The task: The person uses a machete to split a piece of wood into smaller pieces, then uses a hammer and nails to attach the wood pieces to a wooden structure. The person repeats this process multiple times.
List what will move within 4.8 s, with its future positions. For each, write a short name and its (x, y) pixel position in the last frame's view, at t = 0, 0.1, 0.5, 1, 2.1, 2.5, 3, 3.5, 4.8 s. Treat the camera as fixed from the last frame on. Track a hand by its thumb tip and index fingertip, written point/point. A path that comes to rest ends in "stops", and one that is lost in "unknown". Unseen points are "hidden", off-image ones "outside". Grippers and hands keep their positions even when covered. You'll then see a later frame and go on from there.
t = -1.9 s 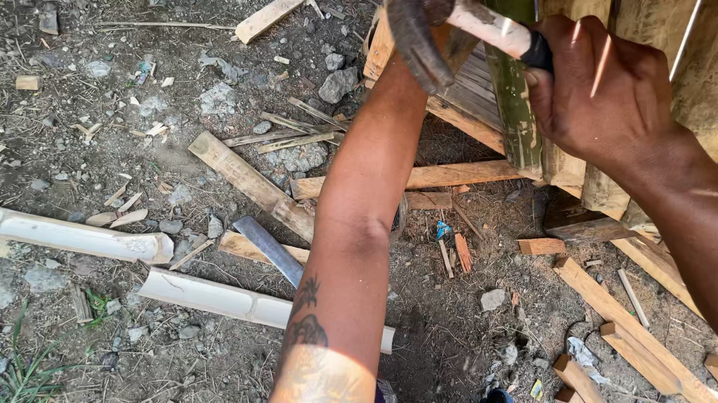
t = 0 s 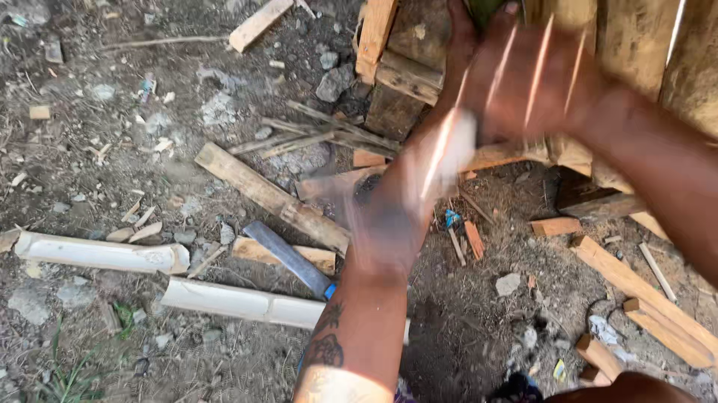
claw hammer with white and black handle: hidden hidden hidden (420, 234) (429, 282) stops
machete with blue handle: (303, 269) (303, 269) (303, 269) (303, 269) (303, 269) (303, 269) (303, 269) (321, 311) (522, 172)
split bamboo slat with pale inside: (280, 310) (280, 310) (280, 310) (280, 310) (276, 303) (292, 238) (320, 182) (264, 160) (404, 110)
left hand: (500, 21)/(483, 1) (500, 23)/(492, 8) (357, 125)/(362, 106) (223, 222)/(222, 220) (236, 235)/(233, 230) (277, 270)/(284, 259) (331, 211)/(319, 191) (269, 213)/(228, 184) (420, 148)/(391, 112)

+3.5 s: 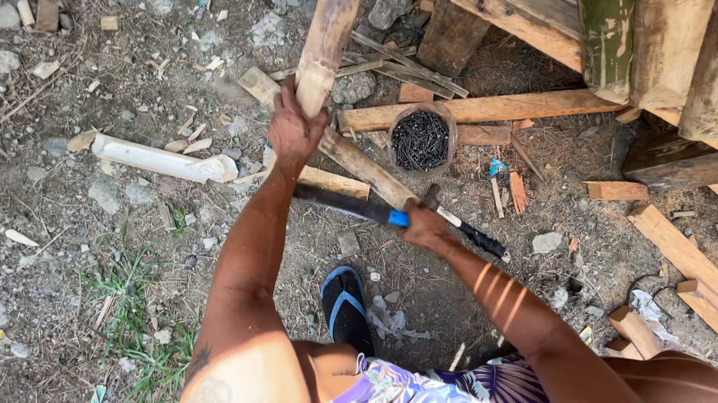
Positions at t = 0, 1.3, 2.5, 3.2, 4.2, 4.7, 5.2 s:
machete with blue handle: (357, 207) (589, 78) (587, 113) outside outside outside outside
split bamboo slat with pale inside: (323, 56) (487, 4) outside outside outside outside outside
left hand: (321, 113)/(287, 77) (487, 62)/(463, 17) outside outside outside outside outside
right hand: (404, 231)/(407, 209) (522, 150)/(545, 143) (535, 173)/(543, 167) (479, 1)/outside outside outside (419, 28)/(414, 32)

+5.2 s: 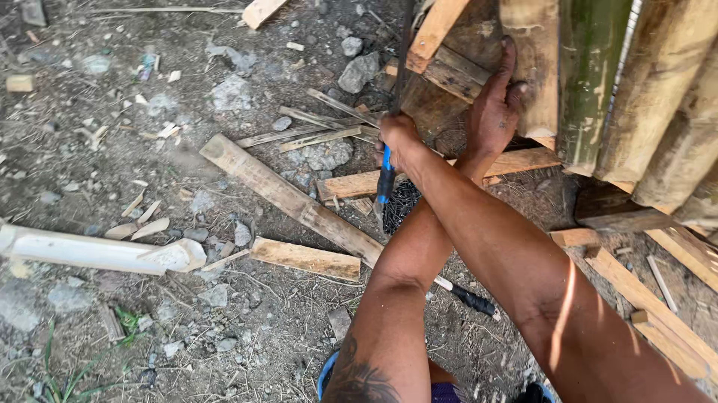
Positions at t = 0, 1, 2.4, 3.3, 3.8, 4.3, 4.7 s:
machete with blue handle: (401, 73) (346, 132) (261, 260) (254, 265) (349, 270) (288, 237) (266, 236)
split bamboo slat with pale inside: (531, 56) (189, 166) (228, 280) (231, 282) (231, 282) (256, 307) (266, 313)
left hand: (521, 93)/(512, 52) (222, 204)/(174, 200) (232, 293)/(220, 268) (232, 295)/(220, 273) (235, 305)/(212, 262) (259, 329)/(244, 299) (274, 330)/(263, 310)
right hand: (388, 114)/(383, 117) (378, 162)/(374, 150) (315, 265)/(308, 259) (312, 270)/(305, 264) (379, 275)/(385, 274) (335, 279)/(326, 257) (305, 279)/(301, 257)

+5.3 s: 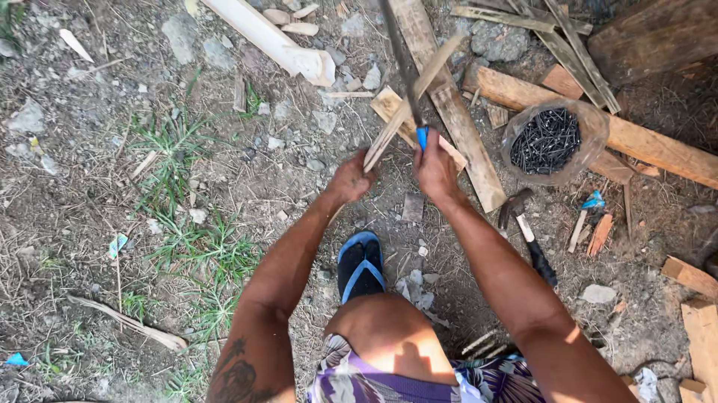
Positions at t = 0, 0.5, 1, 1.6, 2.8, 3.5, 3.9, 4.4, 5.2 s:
machete with blue handle: (404, 73) (492, 27) (408, 76) (424, 52) (435, 98) (470, 86) (477, 66) (440, 79) (464, 25)
split bamboo slat with pale inside: (376, 151) (378, 146) (376, 164) (384, 152) (394, 179) (403, 137) (420, 170) (413, 139) (381, 95)
short flat wooden block: (413, 130) (413, 130) (413, 130) (413, 130) (413, 130) (413, 130) (413, 130) (416, 124) (442, 126)
left hand: (372, 172)/(374, 148) (375, 173)/(364, 151) (382, 187)/(369, 162) (384, 175)/(374, 148) (393, 186)/(388, 173) (393, 161)/(390, 138) (401, 140)/(410, 118) (387, 152)/(389, 123) (363, 169)/(356, 138)
right hand: (421, 147)/(432, 129) (471, 92)/(486, 72) (425, 136)/(436, 125) (447, 124)/(459, 103) (447, 135)/(466, 120) (462, 129)/(480, 121) (472, 150)/(482, 139) (449, 144)/(456, 127) (448, 101)/(462, 82)

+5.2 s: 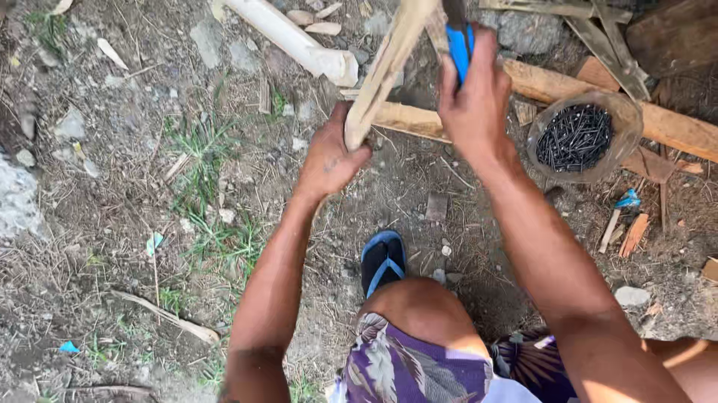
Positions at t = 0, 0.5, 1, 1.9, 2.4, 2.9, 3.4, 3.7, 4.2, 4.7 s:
machete with blue handle: (454, 11) (434, 29) (445, 17) (434, 94) (458, 58) (506, 30) (473, 32) (402, 86) (401, 94) (407, 99)
split bamboo slat with pale inside: (376, 90) (387, 105) (400, 102) (305, 138) (307, 125) (305, 138) (305, 133) (301, 135) (296, 140) (294, 138)
left hand: (361, 165)/(354, 134) (370, 182)/(364, 170) (375, 177)/(367, 154) (336, 140)/(325, 119) (354, 119)/(357, 107) (354, 128)/(354, 116) (350, 130)/(351, 118) (349, 129)/(349, 118) (345, 133)/(345, 117) (343, 142)/(339, 118)
right hand: (443, 92)/(457, 71) (422, 120)/(434, 102) (429, 95)/(441, 76) (449, 157)/(453, 147) (436, 123)/(448, 113) (466, 115)/(484, 91) (458, 110)/(468, 95) (424, 137)/(430, 121) (426, 141)/(434, 129) (427, 144)/(436, 131)

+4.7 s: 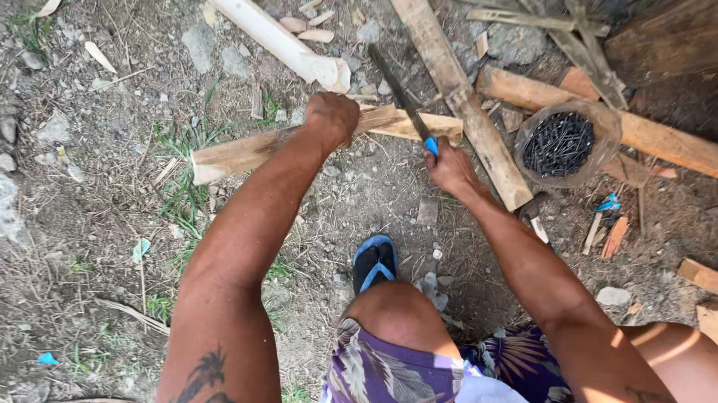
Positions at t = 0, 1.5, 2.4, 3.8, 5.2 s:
machete with blue handle: (406, 104) (399, 109) (401, 120) (442, 100) (502, 90)
split bamboo slat with pale inside: (292, 140) (290, 143) (289, 134) (355, 64) (355, 58)
left hand: (341, 145)/(338, 120) (335, 150)/(327, 126) (326, 146)/(317, 121) (398, 89)/(386, 78) (396, 87)/(388, 77)
right hand: (425, 149)/(434, 136) (420, 151)/(427, 141) (428, 164)/(438, 154) (457, 156)/(468, 143) (469, 152)/(480, 145)

